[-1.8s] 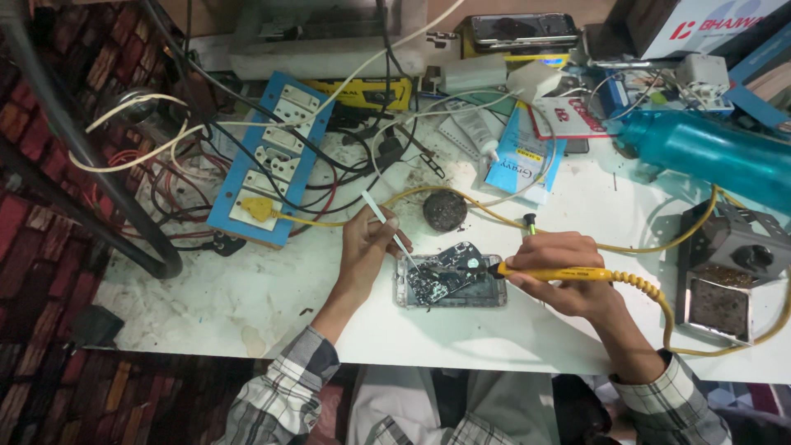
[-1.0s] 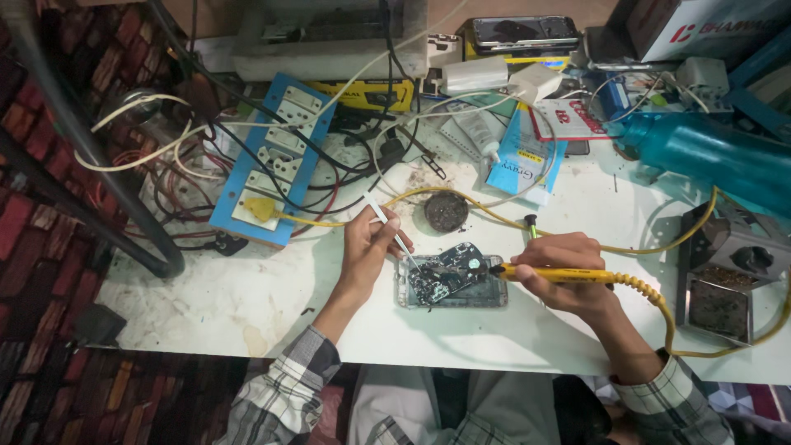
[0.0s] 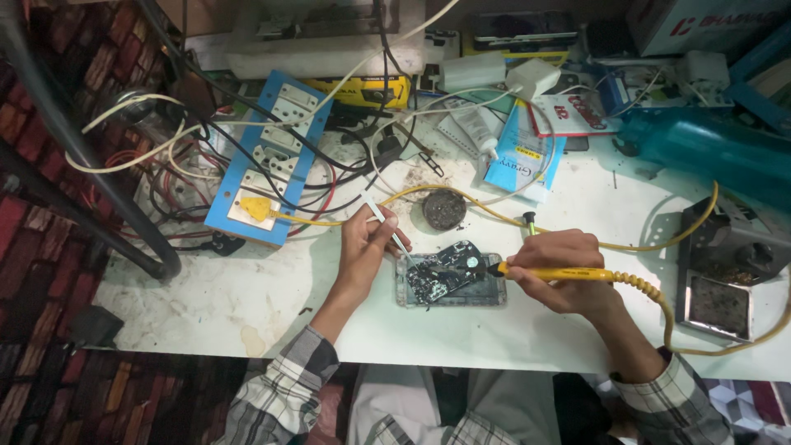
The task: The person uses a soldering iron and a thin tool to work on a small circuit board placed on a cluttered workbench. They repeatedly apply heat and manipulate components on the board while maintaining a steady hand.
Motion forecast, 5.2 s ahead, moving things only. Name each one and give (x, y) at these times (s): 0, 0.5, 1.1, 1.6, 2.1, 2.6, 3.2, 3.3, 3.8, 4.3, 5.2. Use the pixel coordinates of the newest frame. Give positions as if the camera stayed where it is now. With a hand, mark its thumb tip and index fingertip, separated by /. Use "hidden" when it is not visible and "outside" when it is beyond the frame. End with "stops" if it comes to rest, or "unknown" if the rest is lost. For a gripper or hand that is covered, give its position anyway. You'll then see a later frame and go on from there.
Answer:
yellow soldering iron: (556, 273) (554, 268) (555, 268) (556, 272) (554, 277) (557, 276) (558, 276) (559, 276) (555, 279) (556, 280) (550, 291)

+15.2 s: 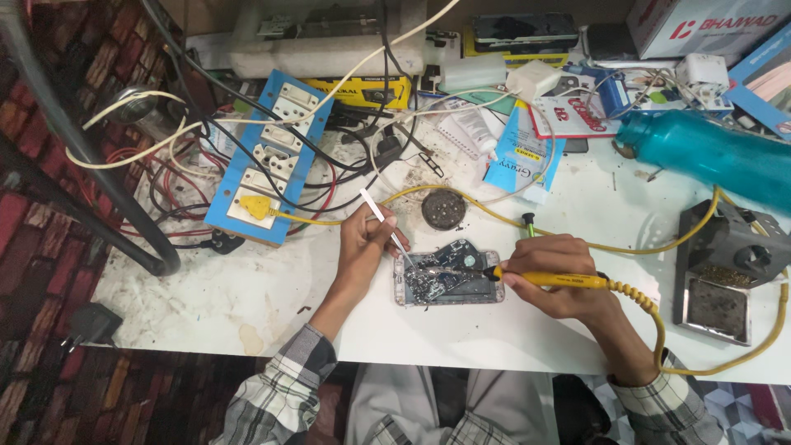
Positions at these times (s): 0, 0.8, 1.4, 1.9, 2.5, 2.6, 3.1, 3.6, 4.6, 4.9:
right hand: (506, 277)/(511, 269) (505, 273)/(509, 267) (513, 262)/(517, 261) (508, 274)/(513, 269) (505, 269)/(513, 268) (503, 269)/(512, 265) (506, 279)/(513, 269) (509, 266)/(513, 264) (505, 269)/(512, 263) (506, 278)/(509, 265)

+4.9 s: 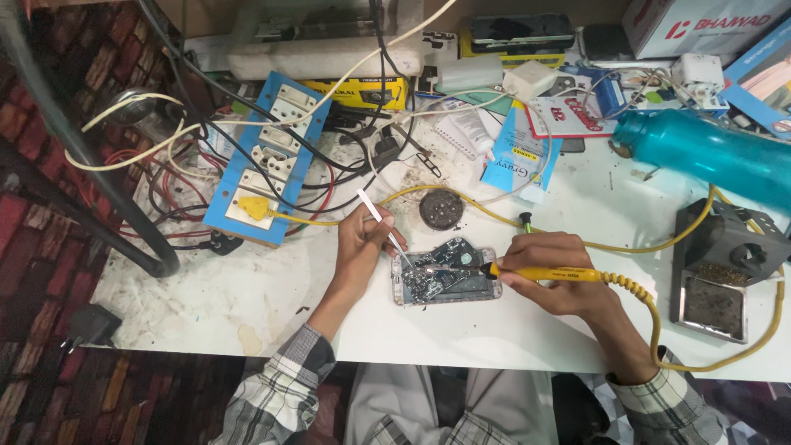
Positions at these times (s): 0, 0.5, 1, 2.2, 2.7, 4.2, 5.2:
yellow soldering iron: (546, 273) (549, 269) (544, 273) (543, 267) (542, 271) (559, 258) (549, 278)
right hand: (503, 278)/(506, 266) (504, 263)/(512, 266) (501, 280)/(503, 264) (500, 274)/(507, 260) (499, 289)/(501, 263) (525, 255)/(522, 250) (512, 270)/(518, 269)

